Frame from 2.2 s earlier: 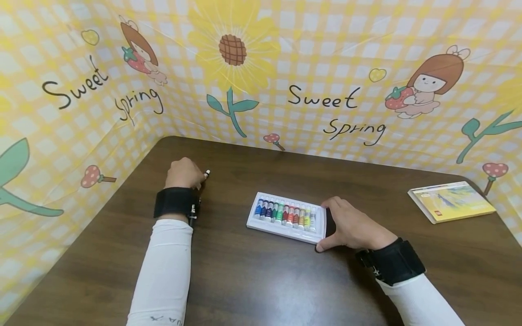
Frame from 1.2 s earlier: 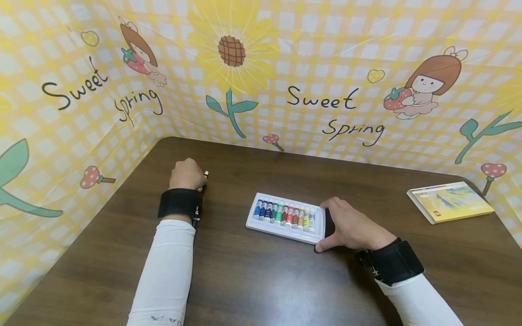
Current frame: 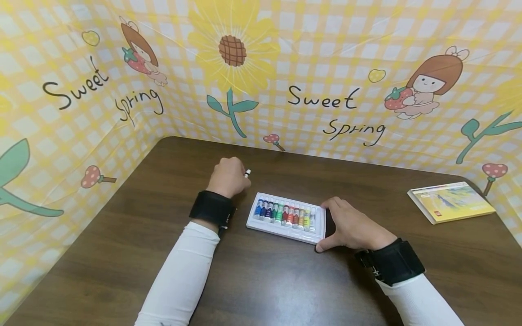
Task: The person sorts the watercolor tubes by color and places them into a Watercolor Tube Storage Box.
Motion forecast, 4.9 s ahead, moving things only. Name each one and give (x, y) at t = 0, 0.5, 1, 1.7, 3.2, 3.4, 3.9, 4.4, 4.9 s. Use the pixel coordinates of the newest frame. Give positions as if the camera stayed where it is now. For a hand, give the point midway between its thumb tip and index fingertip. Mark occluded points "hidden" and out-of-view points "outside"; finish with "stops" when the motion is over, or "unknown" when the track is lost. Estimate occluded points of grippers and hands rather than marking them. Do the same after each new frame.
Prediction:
black watercolor tube: (245, 176) (297, 199) (320, 213) hidden hidden hidden (318, 222) stops
left hand: (236, 182) (287, 204) (307, 219) (313, 214) (314, 224) (314, 224) (308, 205) (257, 209) (252, 211)

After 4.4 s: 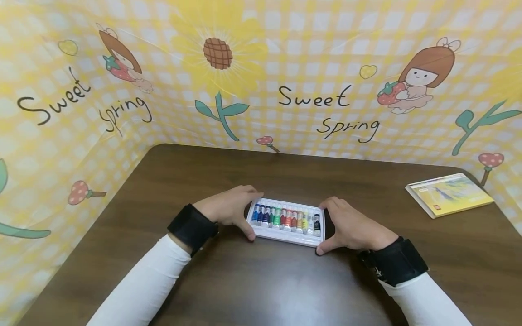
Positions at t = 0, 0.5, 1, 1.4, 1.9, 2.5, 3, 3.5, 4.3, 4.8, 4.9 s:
yellow watercolor box sleeve: (449, 195) (449, 195) (449, 195) (449, 195) (449, 195) (448, 198) (447, 203) (446, 208) (424, 220) stops
right hand: (308, 227) (308, 226) (310, 224) (357, 205) (447, 191) (440, 198) unknown

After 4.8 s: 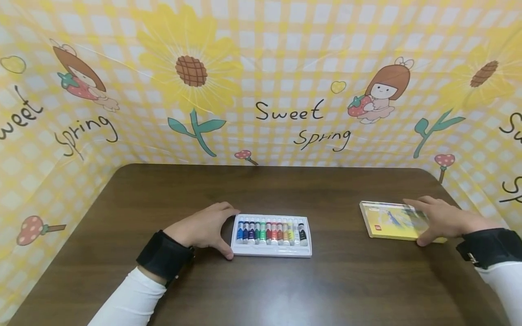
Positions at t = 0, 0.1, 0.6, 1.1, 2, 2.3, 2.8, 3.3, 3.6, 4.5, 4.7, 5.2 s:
yellow watercolor box sleeve: (400, 222) (397, 223) (380, 235) (359, 246) (346, 244) (346, 245) (349, 245) (348, 244) (348, 244) (347, 242) stops
right hand: (402, 221) (397, 224) (378, 236) (355, 247) (338, 242) (321, 243) (320, 243) (305, 250) (305, 249) (308, 239) stops

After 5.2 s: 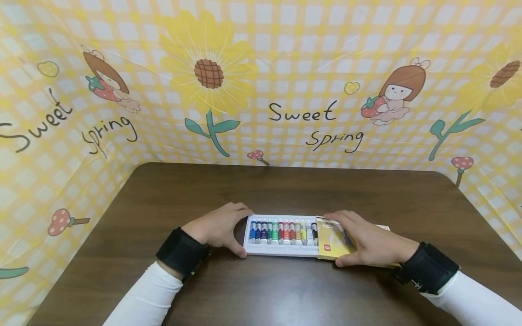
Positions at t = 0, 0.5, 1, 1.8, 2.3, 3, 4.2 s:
white tray of watercolor tubes: (284, 235) (284, 237) (283, 238) (283, 239) (278, 239) (271, 238) (257, 236)
yellow watercolor box sleeve: (356, 242) (346, 242) (344, 243) (338, 244) (328, 242) (314, 240) (301, 238)
right hand: (317, 237) (308, 240) (350, 243) (350, 247) (340, 245) (326, 243) (314, 240)

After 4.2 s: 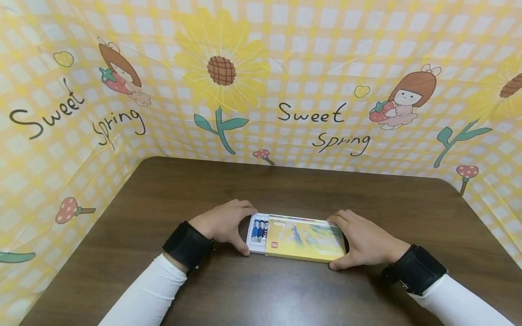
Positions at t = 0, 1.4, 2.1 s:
yellow watercolor box sleeve: (305, 238) (292, 235) (292, 236)

